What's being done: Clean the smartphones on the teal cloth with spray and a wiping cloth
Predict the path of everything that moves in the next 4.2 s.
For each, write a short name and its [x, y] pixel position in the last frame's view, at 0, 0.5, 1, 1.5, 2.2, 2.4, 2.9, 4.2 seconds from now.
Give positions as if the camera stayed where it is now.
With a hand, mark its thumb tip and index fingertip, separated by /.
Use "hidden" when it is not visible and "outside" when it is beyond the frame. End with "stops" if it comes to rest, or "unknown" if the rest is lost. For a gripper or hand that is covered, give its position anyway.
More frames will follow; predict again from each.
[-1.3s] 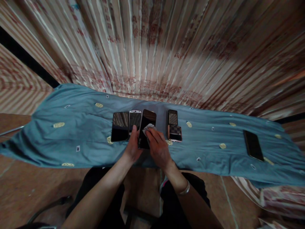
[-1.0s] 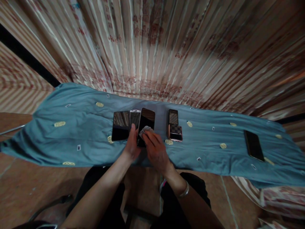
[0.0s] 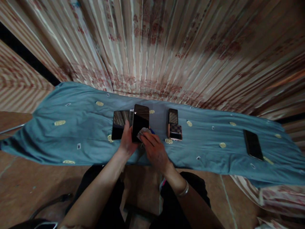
lavender smartphone: [141, 123] [142, 125] [145, 127] [145, 128] [148, 130] [146, 129] [149, 131] [151, 134]
small white wiping cloth: [142, 132] [145, 130] [149, 127] [150, 127] [154, 125] [151, 128] [157, 124] [161, 122]
left hand: [128, 120]/[146, 120] [129, 121]/[146, 120] [132, 123]/[148, 121] [133, 121]/[148, 121] [140, 125]/[150, 124] [138, 125]/[149, 124] [142, 127]/[151, 127] [145, 131]/[153, 131]
right hand: [144, 143]/[137, 136] [147, 141]/[140, 133] [152, 138]/[146, 129] [152, 138]/[145, 130] [156, 136]/[150, 127] [153, 138]/[147, 129] [158, 135]/[153, 126] [163, 131]/[158, 123]

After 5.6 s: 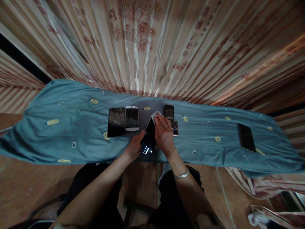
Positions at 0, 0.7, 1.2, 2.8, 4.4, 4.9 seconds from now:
lavender smartphone: [150, 134] [149, 134] [149, 134] [144, 130] [136, 134] [135, 134]
small white wiping cloth: [156, 116] [154, 117] [153, 116] [142, 126] [144, 118] [139, 118]
left hand: [147, 130]/[150, 136] [147, 130]/[151, 136] [146, 130]/[150, 136] [137, 127]/[145, 129] [128, 129]/[141, 134] [126, 128]/[141, 129]
right hand: [158, 125]/[152, 116] [156, 126]/[150, 117] [156, 126]/[149, 118] [145, 141]/[136, 130] [149, 131]/[142, 114] [144, 136]/[135, 121]

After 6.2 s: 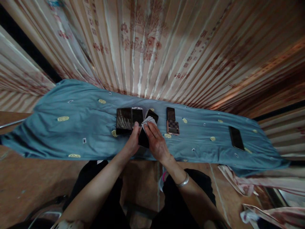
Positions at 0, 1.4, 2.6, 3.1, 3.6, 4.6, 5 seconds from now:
lavender smartphone: [147, 128] [140, 122] [147, 128] [151, 130] [149, 130] [145, 126] [139, 122]
small white wiping cloth: [148, 122] [138, 132] [147, 119] [154, 120] [156, 122] [152, 122] [144, 129]
left hand: [138, 120]/[152, 122] [126, 118]/[145, 119] [142, 124]/[148, 124] [147, 130]/[153, 131] [144, 125]/[152, 131] [138, 124]/[147, 121] [131, 120]/[141, 119]
right hand: [150, 137]/[143, 125] [141, 149]/[132, 138] [149, 134]/[143, 122] [157, 127]/[153, 112] [158, 127]/[156, 113] [154, 130]/[152, 117] [147, 140]/[145, 125]

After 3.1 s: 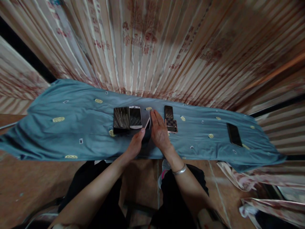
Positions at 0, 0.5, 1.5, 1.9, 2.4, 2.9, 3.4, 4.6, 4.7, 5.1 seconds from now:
lavender smartphone: [148, 129] [146, 128] [142, 125] [136, 121] [134, 120] [136, 121] [138, 122] [137, 121] [137, 122] [141, 124]
small white wiping cloth: [151, 118] [153, 121] [149, 121] [142, 128] [140, 132] [142, 134] [138, 130] [141, 134] [141, 133] [146, 128]
left hand: [145, 128]/[150, 129] [141, 124]/[149, 130] [135, 123]/[144, 120] [128, 119]/[138, 118] [125, 118]/[135, 116] [128, 121]/[140, 119] [131, 125]/[145, 123] [129, 122]/[141, 119] [130, 122]/[141, 119] [134, 124]/[144, 121]
right hand: [155, 126]/[150, 110] [155, 126]/[153, 112] [152, 128]/[149, 116] [145, 139]/[142, 124] [146, 138]/[139, 128] [144, 137]/[138, 133] [135, 141]/[131, 137] [143, 138]/[139, 133] [144, 137]/[139, 131] [149, 133]/[143, 126]

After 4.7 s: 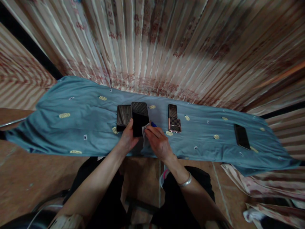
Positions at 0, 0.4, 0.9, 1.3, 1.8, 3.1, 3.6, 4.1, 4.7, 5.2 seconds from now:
lavender smartphone: [140, 120] [144, 122] [146, 123] [146, 124] [147, 125] [150, 128] [151, 126] [150, 125] [151, 125] [154, 126]
small white wiping cloth: [144, 131] [149, 126] [150, 125] [152, 124] [153, 123] [158, 118] [159, 121] [160, 124] [156, 122] [156, 121]
left hand: [133, 120]/[144, 117] [138, 121]/[147, 119] [139, 122]/[148, 120] [140, 123]/[149, 121] [141, 124]/[149, 121] [145, 127]/[153, 124] [144, 125]/[153, 123] [145, 122]/[145, 115] [157, 134]/[146, 117] [157, 128]/[158, 126]
right hand: [147, 135]/[142, 130] [152, 132]/[146, 125] [153, 131]/[148, 124] [155, 130]/[149, 122] [156, 130]/[150, 120] [160, 126]/[156, 115] unknown

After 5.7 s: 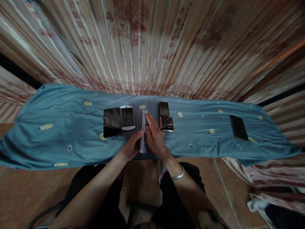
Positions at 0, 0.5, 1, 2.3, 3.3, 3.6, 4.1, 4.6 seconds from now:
lavender smartphone: [144, 131] [145, 132] [144, 133] [141, 129] [138, 123] [139, 123] [135, 120] [142, 126]
small white wiping cloth: [145, 118] [148, 117] [149, 119] [142, 120] [140, 126] [141, 126] [142, 129] [147, 117]
left hand: [145, 130]/[149, 132] [146, 132]/[151, 136] [144, 130]/[149, 133] [141, 126]/[146, 128] [138, 121]/[145, 121] [141, 121]/[144, 125] [131, 117]/[140, 118] [139, 124]/[146, 123]
right hand: [147, 127]/[144, 113] [149, 126]/[146, 113] [151, 125]/[147, 113] [146, 129]/[140, 118] [146, 133]/[136, 124] [146, 131]/[138, 125] [143, 132]/[137, 127] [150, 125]/[144, 116]

